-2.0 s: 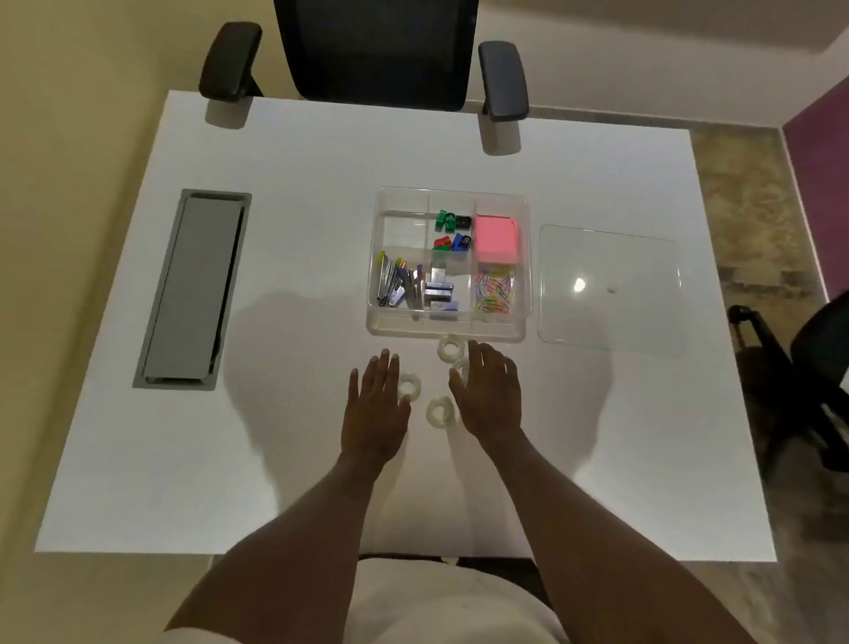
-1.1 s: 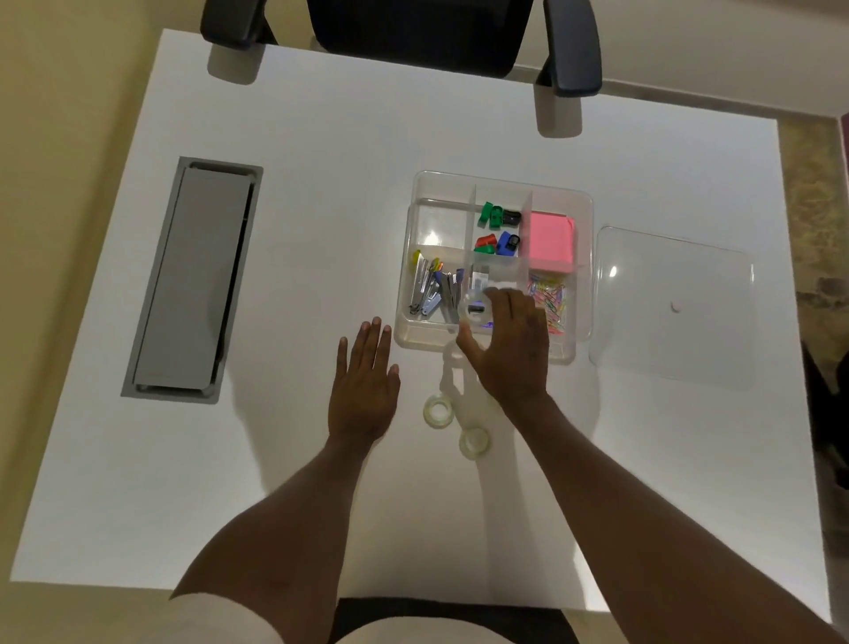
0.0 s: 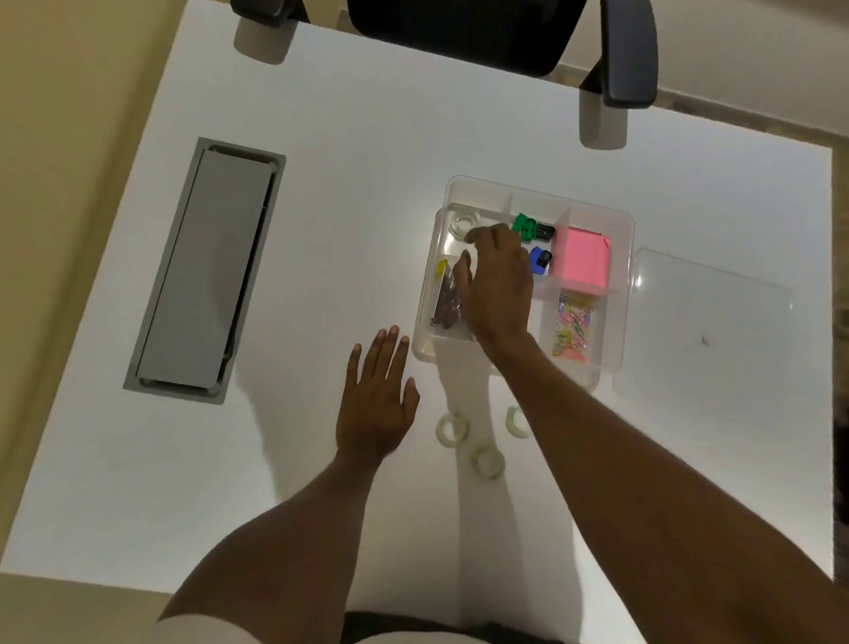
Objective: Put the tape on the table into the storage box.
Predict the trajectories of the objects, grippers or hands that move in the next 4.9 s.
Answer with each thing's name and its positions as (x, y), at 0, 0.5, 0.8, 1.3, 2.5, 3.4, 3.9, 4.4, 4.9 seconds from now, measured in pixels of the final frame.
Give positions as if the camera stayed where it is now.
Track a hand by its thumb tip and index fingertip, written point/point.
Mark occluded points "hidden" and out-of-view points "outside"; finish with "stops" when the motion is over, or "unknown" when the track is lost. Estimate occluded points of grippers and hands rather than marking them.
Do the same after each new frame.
clear tape roll: (452, 429) (451, 426) (449, 423) (459, 319) (479, 228) stops
clear tape roll: (520, 421) (520, 421) (520, 421) (520, 421) (520, 421) (521, 417) (508, 316) (461, 250) (459, 250)
right hand: (466, 256)/(470, 240) (438, 442)/(460, 410) (438, 447)/(460, 411) (446, 340)/(467, 301) (487, 267)/(493, 252) (509, 432)/(531, 403) (490, 326)/(516, 293) (456, 234)/(483, 210) (458, 231)/(474, 216)

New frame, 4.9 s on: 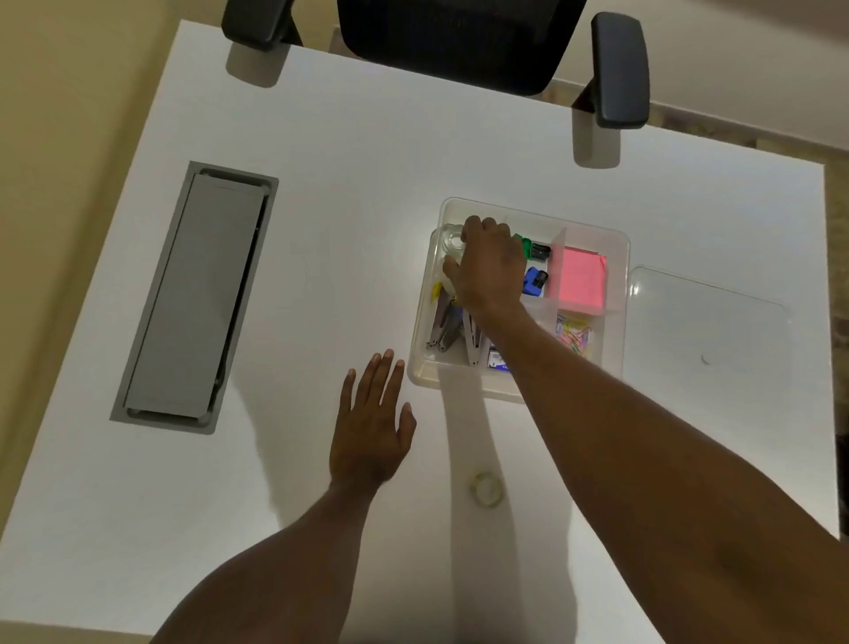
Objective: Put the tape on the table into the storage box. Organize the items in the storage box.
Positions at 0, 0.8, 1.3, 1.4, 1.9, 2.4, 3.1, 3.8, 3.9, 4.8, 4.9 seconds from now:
clear tape roll: (454, 242) (454, 242) (454, 242) (454, 242) (454, 242) (454, 242) (454, 242) (460, 241) (462, 241) (476, 244) (478, 244)
clear tape roll: (486, 489) (486, 489) (491, 479) (496, 450) (504, 292) (479, 264) (479, 272) hidden hidden hidden hidden
left hand: (403, 404)/(395, 361) (401, 405)/(393, 363) (401, 406)/(393, 363) (403, 406)/(395, 364) (402, 405)/(393, 362) (407, 403)/(396, 362) (407, 403)/(397, 362) (458, 282)/(463, 248) (467, 280)/(469, 238) (478, 260)/(468, 225) (481, 259)/(472, 220)
right hand: (452, 255)/(468, 240) (479, 499)/(510, 465) (479, 499)/(503, 466) (481, 463)/(511, 434) (491, 315)/(508, 278) (471, 262)/(492, 246) (489, 285)/(499, 278) (496, 278)/(490, 258) (485, 272)/(486, 243) (474, 275)/(489, 240) (475, 274)/(489, 241)

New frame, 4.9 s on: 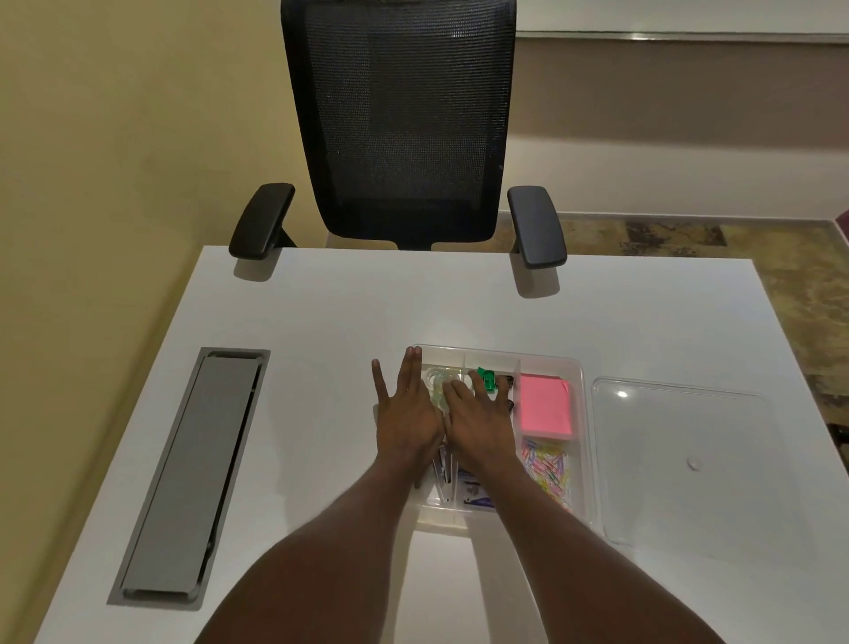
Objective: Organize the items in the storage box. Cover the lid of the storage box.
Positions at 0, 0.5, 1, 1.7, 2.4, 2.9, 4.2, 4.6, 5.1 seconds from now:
left hand: (440, 397)/(429, 363) (440, 398)/(432, 371) (421, 408)/(415, 412) (420, 407)/(420, 409) (430, 405)/(426, 408) (439, 401)/(432, 386) (432, 469)/(415, 429) (530, 505)/(520, 457) (657, 491)/(643, 447)
right hand: (435, 412)/(447, 379) (442, 408)/(443, 379) (440, 420)/(449, 423) (440, 425)/(444, 416) (443, 429)/(443, 406) (458, 430)/(457, 397) (595, 506)/(622, 480) (698, 559)/(695, 538) (770, 503)/(784, 478)

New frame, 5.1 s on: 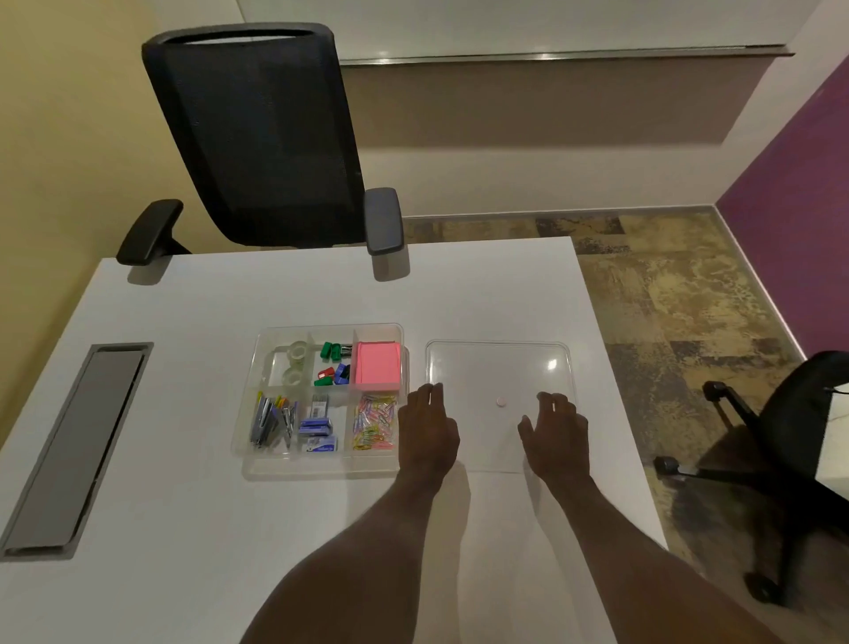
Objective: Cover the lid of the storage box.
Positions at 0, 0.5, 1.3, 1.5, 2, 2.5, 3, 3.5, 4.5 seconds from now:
clear plastic box lid: (500, 404) (500, 403) (507, 382) (484, 366) (408, 335) (325, 363) (310, 391) (322, 390) (328, 387)
left hand: (443, 417)/(439, 386) (448, 407)/(428, 376) (415, 381)/(430, 386) (390, 363)/(399, 362) (293, 337)/(299, 331) (212, 376)/(219, 369) (214, 401)/(214, 395) (235, 396)/(232, 391) (245, 390)/(245, 390)
right hand: (528, 418)/(546, 399) (550, 401)/(582, 386) (597, 376)/(587, 371) (581, 363)/(572, 357) (518, 328)/(508, 322) (412, 332)/(439, 323) (389, 389)/(400, 383) (394, 383)/(399, 380) (400, 378)/(402, 377)

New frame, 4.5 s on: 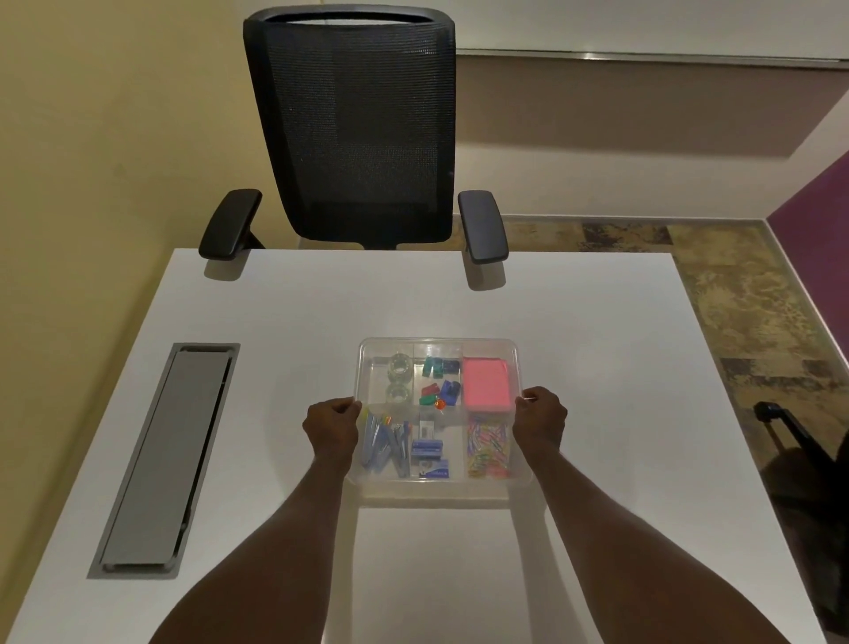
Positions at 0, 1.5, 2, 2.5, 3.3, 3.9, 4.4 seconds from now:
clear plastic box lid: (439, 405) (441, 411) (438, 409) (441, 414) (441, 421) (445, 426) (446, 428)
left hand: (357, 406)/(353, 404) (486, 379)/(475, 344) (400, 369)/(370, 342) (395, 387)/(368, 354) (396, 436)/(369, 403) (395, 440)/(373, 407) (469, 369)/(456, 337)
right hand: (525, 402)/(525, 401) (481, 375)/(496, 341) (481, 385)/(498, 348) (483, 388)/(497, 350) (490, 428)/(506, 399) (496, 444)/(511, 415) (424, 478)/(435, 444)

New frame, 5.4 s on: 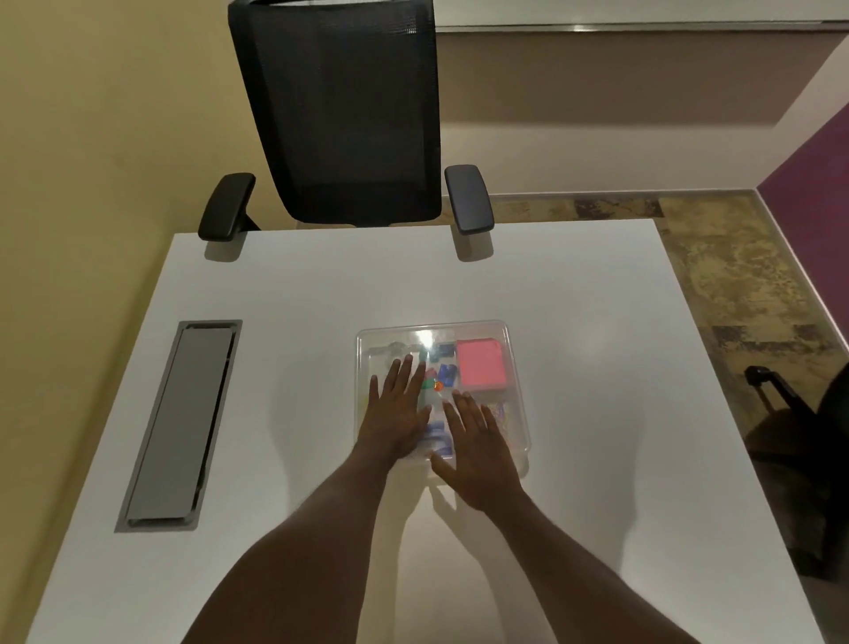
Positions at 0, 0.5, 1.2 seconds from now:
left hand: (432, 399)/(420, 359) (426, 474)/(421, 423) (411, 411)/(419, 369)
right hand: (426, 450)/(443, 405) (439, 479)/(440, 429) (448, 405)/(439, 377)

